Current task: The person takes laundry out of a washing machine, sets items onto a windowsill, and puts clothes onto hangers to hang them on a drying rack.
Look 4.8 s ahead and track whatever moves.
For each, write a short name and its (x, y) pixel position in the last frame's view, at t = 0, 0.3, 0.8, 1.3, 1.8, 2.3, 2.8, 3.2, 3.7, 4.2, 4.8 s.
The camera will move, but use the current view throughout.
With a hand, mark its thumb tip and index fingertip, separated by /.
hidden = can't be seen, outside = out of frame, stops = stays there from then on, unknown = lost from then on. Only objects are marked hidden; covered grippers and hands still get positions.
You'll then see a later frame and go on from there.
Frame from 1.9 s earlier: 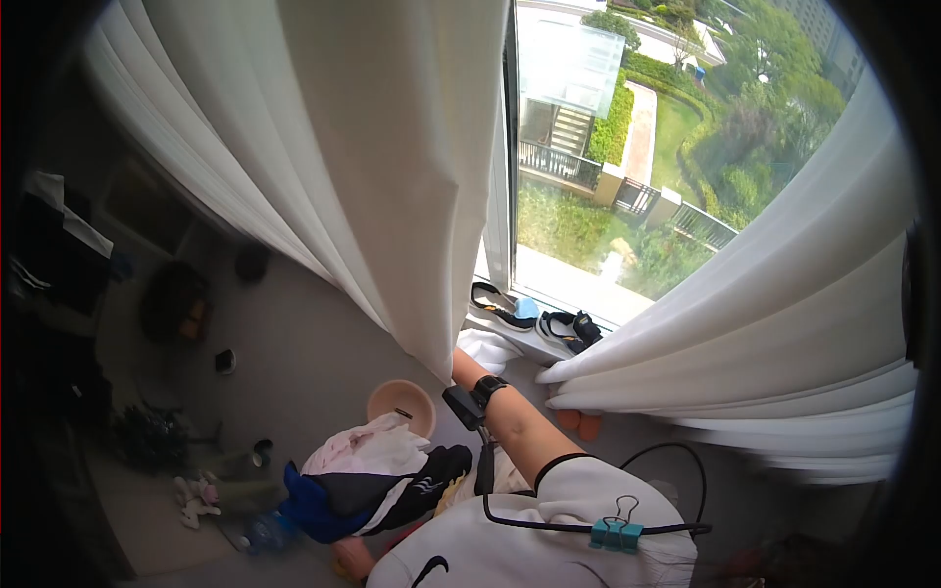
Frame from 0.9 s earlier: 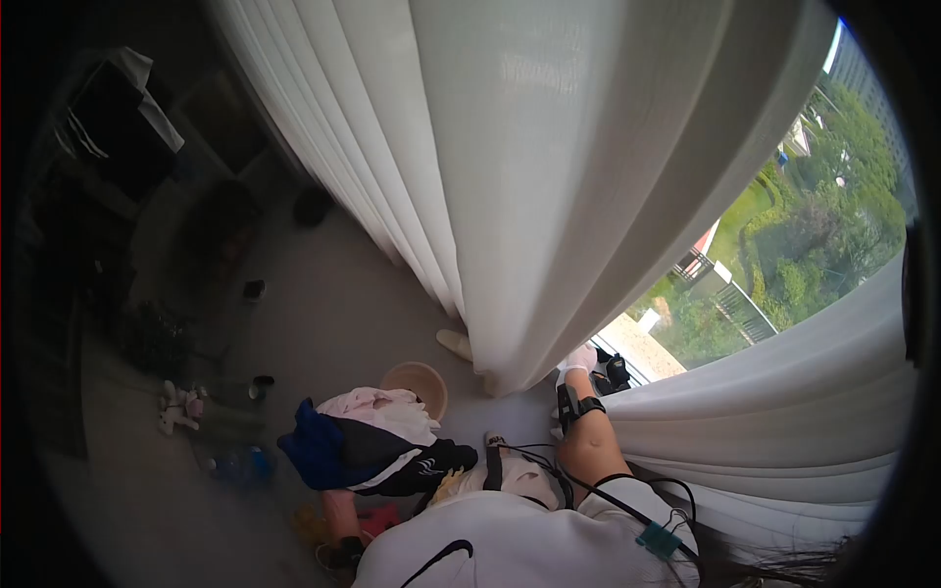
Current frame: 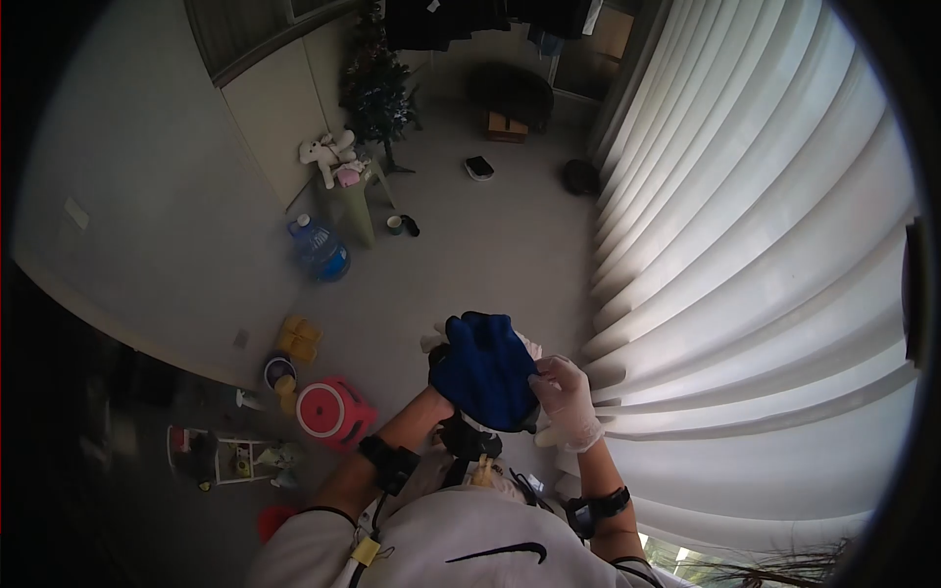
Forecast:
blue cloth: (485, 369) (502, 345) (596, 336) (540, 396) (641, 535) (598, 392) (661, 471) hidden hidden hidden hidden
light pink pants: (529, 350) (491, 344) (428, 334) (433, 324) (449, 334) (455, 338) (461, 343) (462, 343) (450, 328) (441, 318) (492, 294)
white Lee T-shirt: hidden hidden (400, 363) (429, 365) (451, 375) (485, 396) (492, 395) (486, 393) (405, 354) (399, 341) (386, 302)
black garment with white stripes: (468, 435) (432, 414) (393, 392) (447, 383) (438, 408) (451, 441) (464, 443) (465, 442) (457, 412) (420, 390) (388, 363)
white sheer curtain: (750, 250) (750, 250) (750, 250) (750, 250) (776, 394) (778, 200) (810, 256) (824, 254) (744, 275) stops
left hand: (473, 351)/(483, 345) (432, 349)/(444, 344) (391, 323)/(407, 323) (394, 328)/(399, 301) (404, 285)/(434, 298) (401, 289)/(437, 300) (406, 300)/(440, 303) (411, 329)/(423, 295) (398, 282)/(429, 285) (401, 292)/(424, 285) (384, 288)/(392, 271)
right hand: (529, 378)/(535, 367) (618, 314)/(601, 302) (604, 303)/(603, 298) (596, 406)/(595, 404) (676, 521)/(677, 518) (631, 375)/(652, 349) (671, 411)/(667, 405) (695, 430)/(708, 426) (553, 455)/(549, 458) (450, 353)/(465, 324) (552, 249)/(544, 231)

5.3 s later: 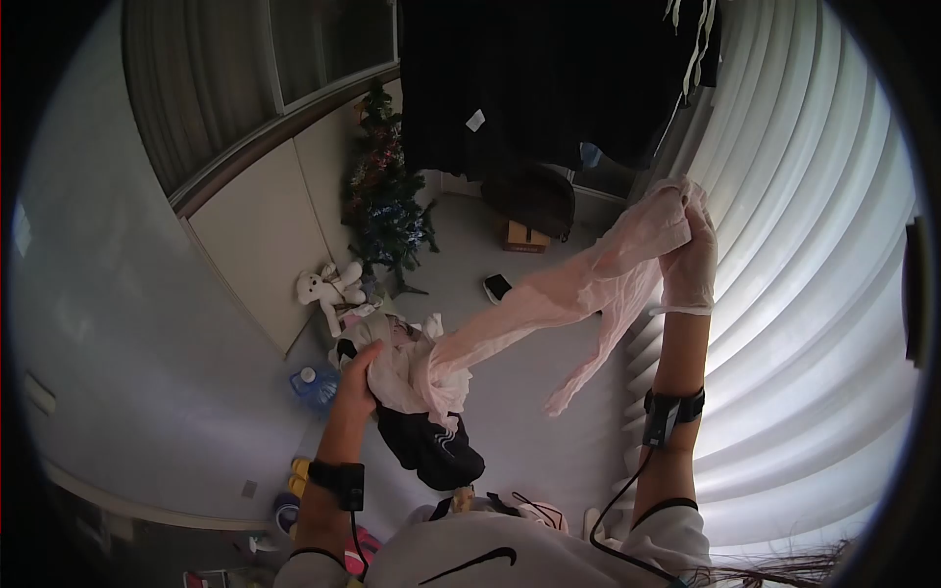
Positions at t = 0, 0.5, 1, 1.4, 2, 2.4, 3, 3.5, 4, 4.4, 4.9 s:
light pink pants: (595, 279) (579, 303) (437, 292) (440, 266) (437, 293) (410, 288) (440, 281) (427, 264) (378, 174) (384, 98) (319, 40)
white Lee T-shirt: (400, 367) (393, 340) (339, 283) (368, 267) (350, 248) (350, 232) (338, 232) (317, 223) (278, 147) (268, 60) (289, 14)
black garment with white stripes: (434, 445) (389, 409) (378, 378) (375, 371) (340, 333) (338, 318) (336, 327) (310, 315) (286, 261) (275, 189) (285, 204)
left hand: (378, 338)/(386, 328) (373, 324)/(376, 312) (402, 285)/(402, 284) (380, 262)/(386, 267) (352, 228)/(354, 234) (345, 206)/(348, 211) (339, 203)/(342, 206) (316, 188)/(322, 195) (275, 93)/(293, 94) (232, 10)/(257, 7) outside
right hand: (690, 199)/(680, 181) (572, 291)/(571, 262) (380, 257)/(383, 238) (406, 171)/(400, 181) (472, 215)/(460, 212) (384, 271)/(401, 255) (425, 206)/(437, 221) (472, 168)/(474, 169) (350, 34)/(323, 41) (276, 5)/outside unknown

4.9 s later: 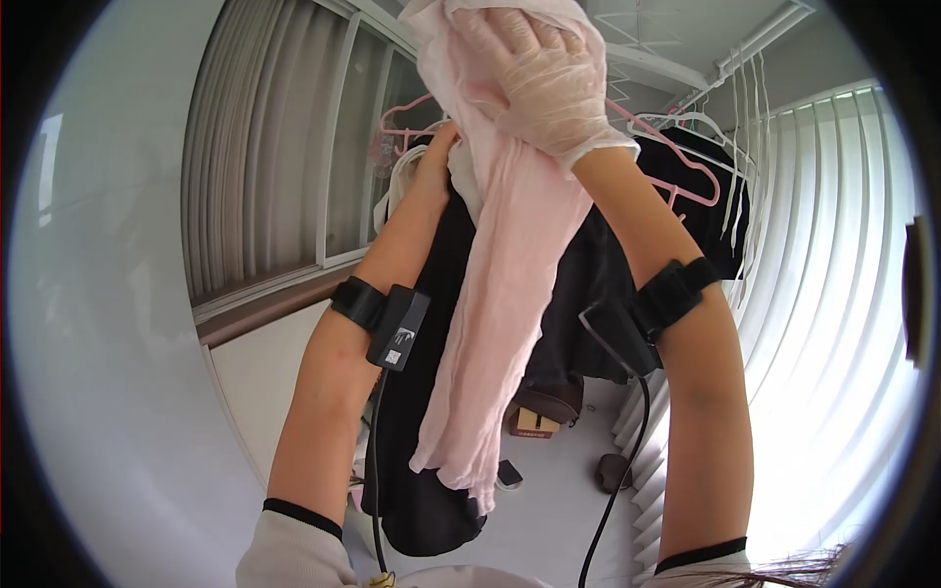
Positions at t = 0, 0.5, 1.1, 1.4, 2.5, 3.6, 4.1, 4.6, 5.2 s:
light pink pants: (507, 250) (527, 258) (528, 307) (233, 366) stops
white Lee T-shirt: (462, 173) (479, 188) (457, 236) (391, 356) (535, 527) (497, 545) (499, 539) outside (469, 528)
black garment with white stripes: (419, 412) (443, 354) (427, 409) (396, 485) (464, 581) (488, 492) (484, 494) (401, 562) (436, 548)
pink plastic hanger: (551, 132) (547, 117) (549, 113) (520, 132) (397, 146) stops
left hand: (451, 106)/(471, 116) (481, 119)/(490, 120) (447, 156)/(467, 168) (387, 306)/(396, 309) (460, 500)/(467, 500) (503, 491)/(517, 488) (491, 499)/(507, 497) (398, 522)/(414, 523) (459, 497)/(469, 487)
right hand: (486, 74)/outside (493, 104)/(495, 84) (545, 103)/(556, 118) (610, 181)/(603, 171) (601, 488)/(595, 486) (546, 527)/(547, 514) (538, 543)/(543, 524) (438, 578)/(446, 574) (487, 525)/(488, 520)

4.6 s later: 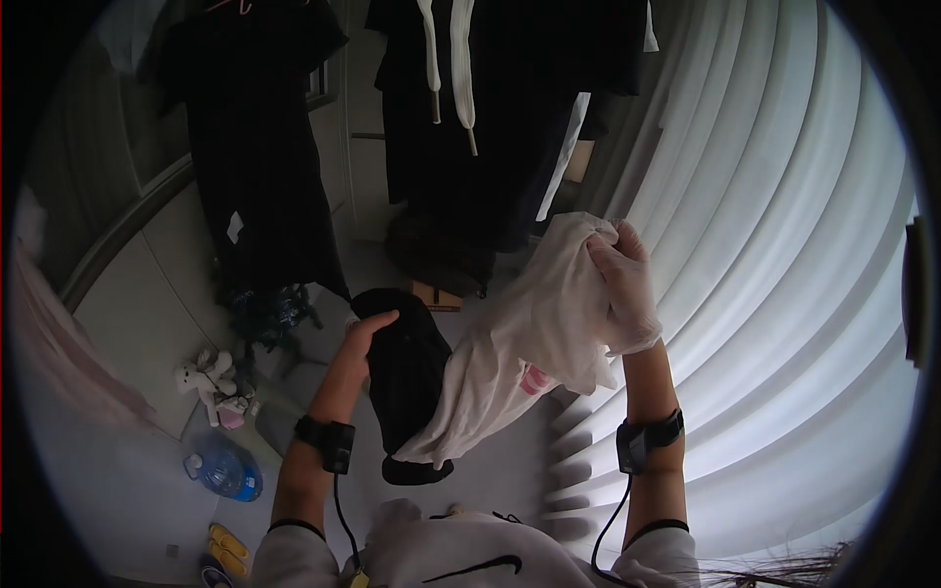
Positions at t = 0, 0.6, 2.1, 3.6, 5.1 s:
white Lee T-shirt: (537, 331) (456, 303) (514, 241) (465, 273) (453, 285)
black garment with white stripes: (409, 375) (433, 342) (450, 315) (449, 294) (431, 290)
white hanger with black grips: hidden hidden hidden (564, 43) (534, 26)
left hand: (394, 307)/(404, 309) (438, 266)/(435, 262) (440, 253)/(438, 266) (434, 223)/(427, 230) (419, 238)/(413, 246)
right hand: (588, 232)/(588, 228) (477, 290)/(469, 291) (523, 202)/(520, 203) (620, 63)/(627, 55) (550, 29)/(546, 32)

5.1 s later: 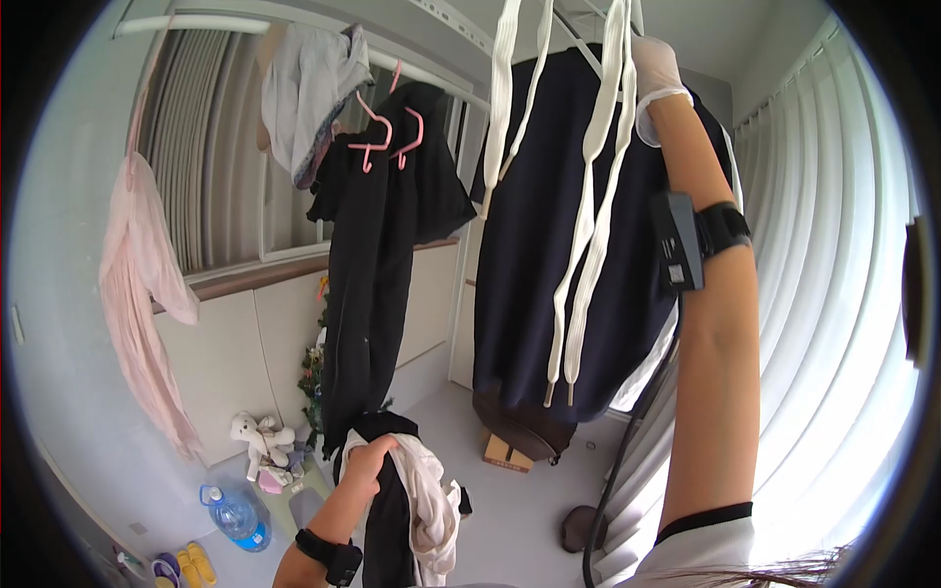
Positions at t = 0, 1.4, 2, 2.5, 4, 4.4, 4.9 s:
white Lee T-shirt: (429, 507) (434, 514) (455, 515) (463, 525) (480, 533) (494, 499) (512, 535)
black garment with white stripes: (387, 507) (397, 519) (415, 516) (428, 522) (443, 525) (445, 490) (442, 491)
white hanger with black grips: (595, 37) (500, 523) (510, 521) (506, 535) (494, 520) (515, 513) (511, 503)
left hand: (395, 435)/(396, 438) (417, 452)/(405, 464) (432, 463)/(419, 462) (444, 471)/(431, 469) (462, 499)/(457, 487) (445, 417)/(433, 405) (459, 475)/(464, 430)
right hand: (616, 32)/(614, 41) (580, 587)/outside (554, 555)/(557, 548) (531, 563)/(535, 567) (502, 539)/(504, 547) (540, 538)/(540, 532) (548, 522)/(547, 517)

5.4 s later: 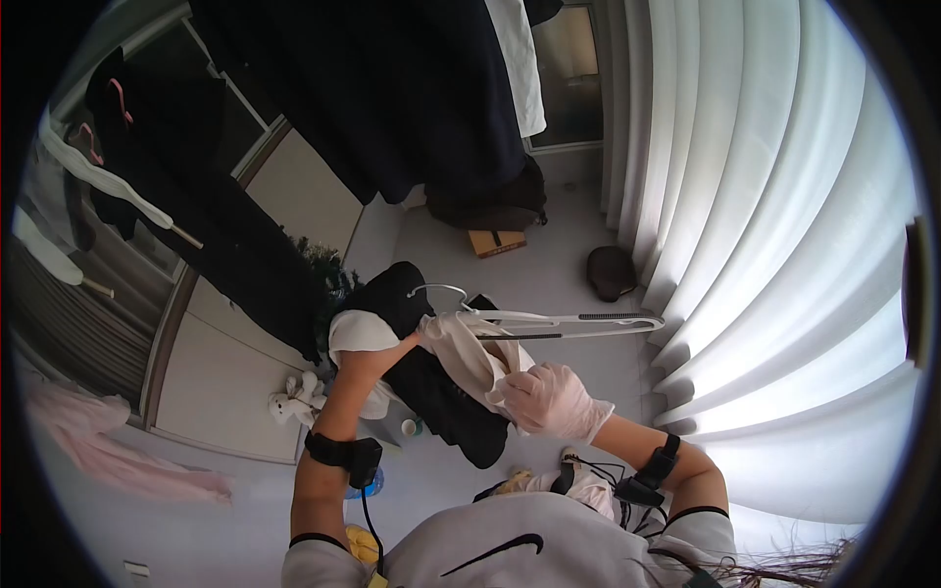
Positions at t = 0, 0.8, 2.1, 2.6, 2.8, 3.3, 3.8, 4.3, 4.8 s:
white Lee T-shirt: (478, 365) (522, 375) (544, 399) (522, 388) (520, 371) (486, 253) (278, 27) (250, 34) (258, 42)
black garment with white stripes: (426, 375) (407, 382) (399, 374) (425, 394) (409, 386) (398, 372) (383, 366) (338, 415) (328, 423)
white hanger with black grips: (522, 323) (477, 341) (471, 357) (493, 331) (528, 301) (456, 65) hidden hidden hidden
left hand: (424, 330)/(399, 296) (397, 348)/(375, 308) (386, 345)/(357, 306) (400, 347)/(371, 310) (381, 346)/(364, 308) (366, 336)/(355, 316) (355, 366)/(342, 354) (330, 431)/(314, 425) (320, 428)/(305, 411)
right hand: (514, 400)/(511, 386) (595, 350)/(589, 341) (612, 350)/(606, 349) (568, 331)/(586, 323) (621, 297)/(636, 292) (600, 99)/(615, 105) unknown

